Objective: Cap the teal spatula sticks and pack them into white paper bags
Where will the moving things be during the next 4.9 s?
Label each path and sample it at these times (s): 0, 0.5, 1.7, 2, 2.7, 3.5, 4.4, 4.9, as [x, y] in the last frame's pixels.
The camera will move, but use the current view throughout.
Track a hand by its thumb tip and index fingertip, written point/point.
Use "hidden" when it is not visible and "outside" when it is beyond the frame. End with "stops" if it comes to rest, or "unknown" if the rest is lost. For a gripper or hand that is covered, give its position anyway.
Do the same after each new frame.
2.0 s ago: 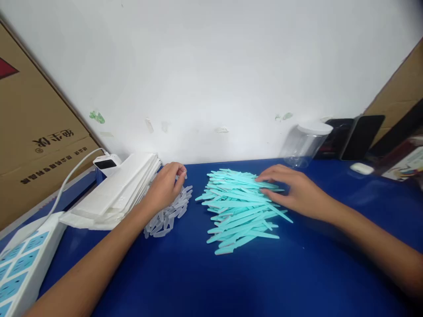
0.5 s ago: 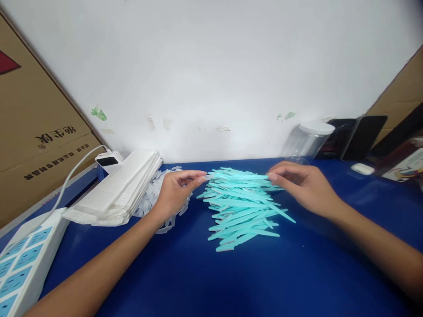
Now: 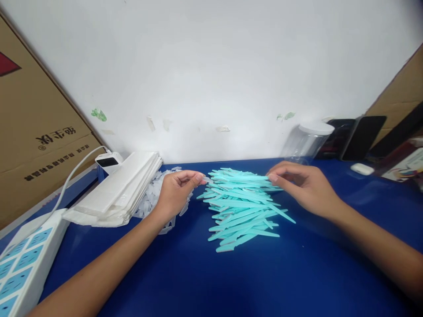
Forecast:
teal spatula stick: [241, 179] [239, 179] [281, 160] [280, 171] [294, 176] stops
small translucent cap: [210, 180] [213, 180] [264, 159] [263, 165] [286, 163] stops
left hand: [207, 175]/[204, 177] [209, 178]/[207, 179] [189, 180]/[184, 185] [192, 182]/[182, 190] [191, 186]/[182, 192] [195, 190]/[186, 190] [195, 184]/[191, 189] [199, 195]/[203, 193]
right hand: [269, 176]/[270, 183] [269, 177]/[270, 184] [298, 160]/[298, 165] [295, 175]/[307, 182] [289, 173]/[303, 180] [266, 189]/[270, 187] [268, 180]/[269, 186] [271, 175]/[272, 180]

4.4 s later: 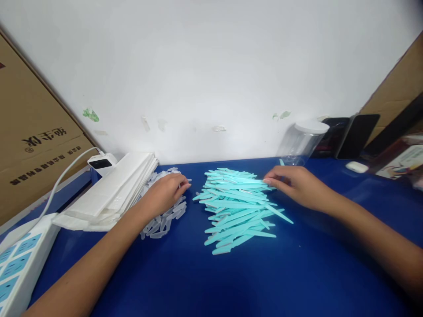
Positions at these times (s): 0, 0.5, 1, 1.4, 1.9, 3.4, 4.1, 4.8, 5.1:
teal spatula stick: [246, 180] [249, 176] [248, 176] [247, 177] [249, 174] [239, 183] [240, 191] [277, 175] [282, 173]
small translucent cap: hidden hidden hidden hidden [182, 188] [211, 185] [217, 192] [263, 167] [274, 160]
left hand: [191, 185]/[187, 190] [196, 197]/[200, 194] [202, 207]/[196, 200] [198, 203]/[193, 203] [187, 193]/[181, 195] [210, 188]/[204, 185] [215, 195]/[213, 192] [188, 174]/[185, 178] [191, 183]/[188, 187]
right hand: [264, 180]/[266, 186] [267, 175]/[269, 180] [268, 174]/[269, 180] [267, 174]/[268, 180] [269, 173]/[269, 177] [263, 184]/[267, 194] [259, 191]/[263, 202] unknown

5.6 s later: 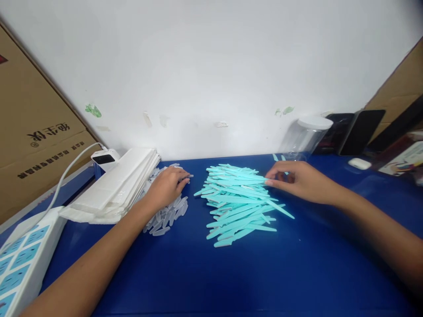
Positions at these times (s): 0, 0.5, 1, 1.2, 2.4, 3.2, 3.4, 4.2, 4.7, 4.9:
teal spatula stick: [247, 180] [249, 169] [248, 165] [248, 165] [239, 177] [239, 182] [239, 184] [276, 162] [276, 170] [269, 161]
small translucent cap: hidden hidden hidden [189, 173] [211, 177] [217, 185] [218, 187] [265, 157] stops
left hand: [189, 179]/[193, 178] [190, 183]/[188, 184] [189, 180]/[187, 184] [192, 174]/[191, 176] [210, 180]/[205, 180] [216, 188]/[207, 187] [218, 190]/[210, 190] [188, 181]/[182, 185] [188, 184]/[195, 185] [192, 186]/[192, 189]
right hand: [265, 184]/[267, 185] [268, 171]/[271, 176] [267, 170]/[270, 174] [267, 170]/[270, 175] [265, 179]/[266, 181] [261, 185]/[263, 187] [261, 186]/[262, 188] [284, 166]/[291, 172] [276, 169]/[280, 173] [268, 172]/[269, 177]

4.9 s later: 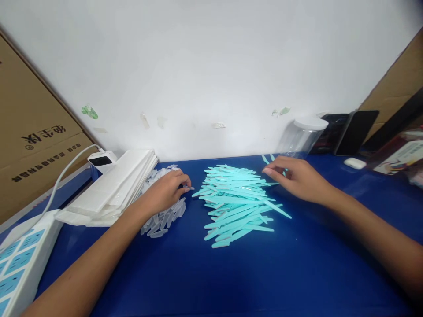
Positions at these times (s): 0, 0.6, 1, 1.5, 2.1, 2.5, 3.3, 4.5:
teal spatula stick: hidden hidden hidden [246, 171] [242, 180] [244, 179] [239, 186] [267, 163]
small translucent cap: hidden [191, 205] [191, 205] [192, 211] [207, 190] [210, 190] [212, 193] [257, 157]
left hand: [189, 187]/[190, 190] [190, 182]/[187, 187] [188, 203]/[187, 203] [194, 212]/[191, 210] [206, 189]/[205, 192] [208, 189]/[206, 189] [208, 190]/[207, 189] [193, 182]/[188, 186]
right hand: [265, 172]/[266, 177] [260, 184]/[261, 181] [260, 182]/[263, 182] [263, 174]/[266, 177] [265, 179]/[268, 177] [268, 176]/[271, 173] [269, 180]/[271, 178] [280, 168]/[281, 169]

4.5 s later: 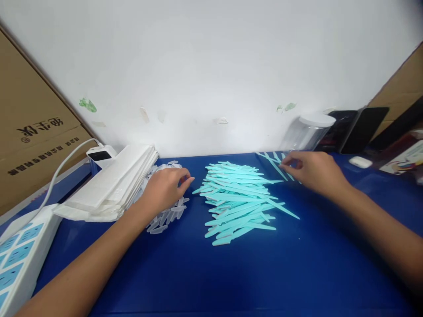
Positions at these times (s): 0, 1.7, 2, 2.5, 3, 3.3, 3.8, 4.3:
teal spatula stick: hidden [271, 162] [257, 161] [247, 175] [243, 181] [246, 177] [247, 175] [245, 183]
small translucent cap: hidden hidden [198, 179] [202, 182] [213, 186] [217, 184] [216, 182] [220, 187]
left hand: [193, 178]/[189, 182] [188, 194]/[180, 192] [203, 179]/[199, 178] [212, 184]/[208, 177] [213, 187]/[210, 187] [213, 187]/[214, 185] [213, 185]/[210, 185] [219, 192]/[215, 194]
right hand: [283, 165]/[284, 166] [286, 169]/[287, 166] [272, 174]/[272, 172] [265, 178]/[263, 176] [262, 182]/[260, 182] [264, 178]/[262, 177] [268, 174]/[266, 175] [260, 186]/[257, 187]

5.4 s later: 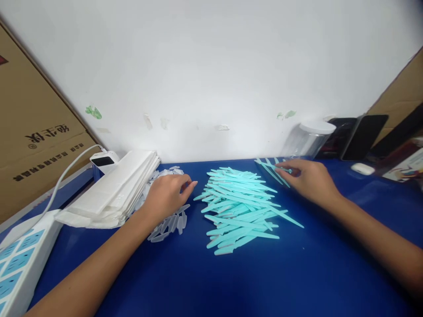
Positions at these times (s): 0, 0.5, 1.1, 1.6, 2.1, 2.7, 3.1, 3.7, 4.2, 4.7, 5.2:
teal spatula stick: [273, 167] [264, 170] stops
teal spatula stick: hidden hidden hidden hidden [243, 183] [245, 181] [240, 186] [238, 192] [266, 153] [261, 169] [255, 168]
small translucent cap: hidden hidden hidden hidden hidden [191, 191] [206, 186] [216, 192] [248, 146] [250, 161] [248, 162]
left hand: [194, 182]/[187, 190] [189, 185]/[182, 190] [191, 209]/[180, 209] [192, 205]/[184, 204] [188, 207]/[180, 203] [193, 195]/[186, 196] [204, 189]/[203, 188] [213, 194]/[212, 196] [196, 180]/[191, 183] [188, 192]/[171, 197] [193, 215]/[186, 207]
right hand: [277, 170]/[277, 169] [271, 176]/[268, 176] [267, 181]/[271, 187] [261, 190]/[266, 194] [262, 189]/[267, 193] [266, 181]/[271, 188] [265, 189]/[270, 195] [262, 195]/[267, 201] [282, 160]/[289, 167] [277, 181]/[280, 183] [265, 182]/[262, 180]

